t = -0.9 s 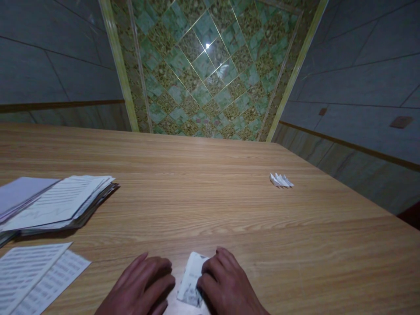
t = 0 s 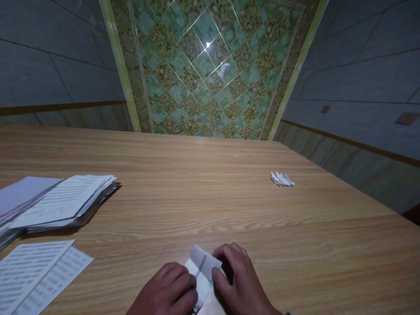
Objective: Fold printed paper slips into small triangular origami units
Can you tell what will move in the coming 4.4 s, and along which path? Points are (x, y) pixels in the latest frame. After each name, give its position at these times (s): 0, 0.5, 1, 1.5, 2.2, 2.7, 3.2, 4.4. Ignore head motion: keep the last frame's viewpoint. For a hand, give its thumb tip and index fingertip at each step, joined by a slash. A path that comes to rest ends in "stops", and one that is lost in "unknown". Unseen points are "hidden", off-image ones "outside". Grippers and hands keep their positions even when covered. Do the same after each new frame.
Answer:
small printed paper slip: (202, 276) (201, 268) (201, 267) (200, 268) (201, 267) (201, 266) (202, 262) (205, 271)
left hand: (199, 300)/(197, 303) (195, 288)/(195, 295) (191, 275)/(192, 283) (190, 276)/(188, 278) (182, 289)/(202, 277) (177, 300)/(196, 288) (195, 283)/(199, 285) unknown
right hand: (222, 271)/(214, 267) (220, 291)/(207, 289) (208, 284)/(208, 284) (205, 286)/(208, 279) (205, 282)/(201, 272) (205, 281)/(202, 273) (206, 283)/(202, 274) (216, 291)/(212, 292)

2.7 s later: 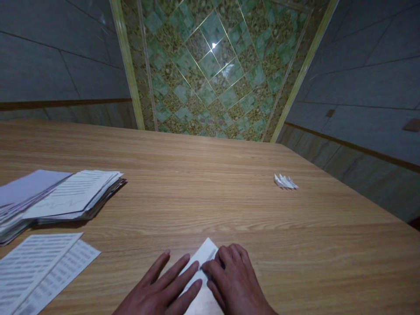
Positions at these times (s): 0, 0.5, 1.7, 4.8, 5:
small printed paper slip: (203, 264) (204, 261) (208, 269) (210, 280) (211, 278)
left hand: (180, 296)/(199, 286) (197, 280)/(201, 283) unknown
right hand: (206, 280)/(204, 271) (208, 281)/(205, 272) (219, 290)/(214, 291) (218, 277)/(220, 267) (218, 277)/(219, 264)

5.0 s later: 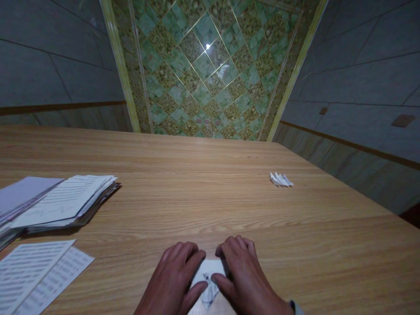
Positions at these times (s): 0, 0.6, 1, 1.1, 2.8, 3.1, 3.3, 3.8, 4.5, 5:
small printed paper slip: (209, 279) (209, 282) (209, 284) (209, 285) (208, 282) (207, 281) (209, 280) (208, 284) (209, 265) (208, 265)
right hand: (216, 278)/(217, 265) (215, 278)/(216, 267) (216, 274)/(217, 271) (217, 274)/(217, 272) (222, 281)/(226, 288) (222, 282)/(226, 289) (220, 274)/(226, 283) (216, 291)/(210, 265) (216, 268)/(217, 280) (215, 277)/(220, 280)

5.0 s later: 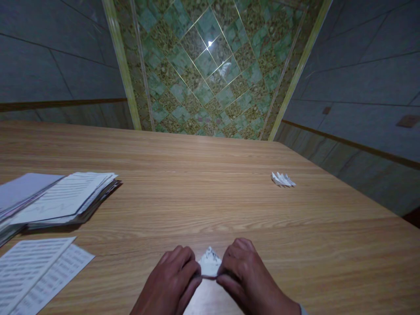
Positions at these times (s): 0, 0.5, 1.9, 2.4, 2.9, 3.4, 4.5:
left hand: (198, 277)/(198, 283) (197, 269)/(197, 276) (192, 269)/(192, 272) (190, 266)/(205, 252) (197, 288)/(208, 274) (179, 288)/(192, 275) (190, 252)/(189, 262)
right hand: (216, 277)/(221, 280) (223, 268)/(227, 274) (222, 264)/(226, 270) (221, 264)/(226, 267) (227, 263)/(224, 261) (233, 261)/(221, 260) (216, 263)/(223, 280)

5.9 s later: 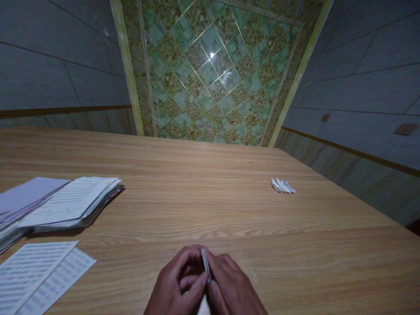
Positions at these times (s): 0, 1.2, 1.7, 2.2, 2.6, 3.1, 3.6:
small printed paper slip: (205, 262) (202, 272) (197, 285) (198, 292) (203, 297) (207, 281) (210, 287)
left hand: (211, 273)/(210, 268) (199, 275)/(205, 243) (200, 277)/(203, 245) (197, 283)/(198, 287) (208, 287)/(213, 276) (211, 275)/(211, 283) (210, 266)/(207, 288)
right hand: (206, 280)/(194, 250) (213, 281)/(201, 255) (211, 285)/(196, 269) (218, 274)/(207, 261) (210, 276)/(206, 282) (213, 268)/(211, 277) (215, 264)/(214, 271)

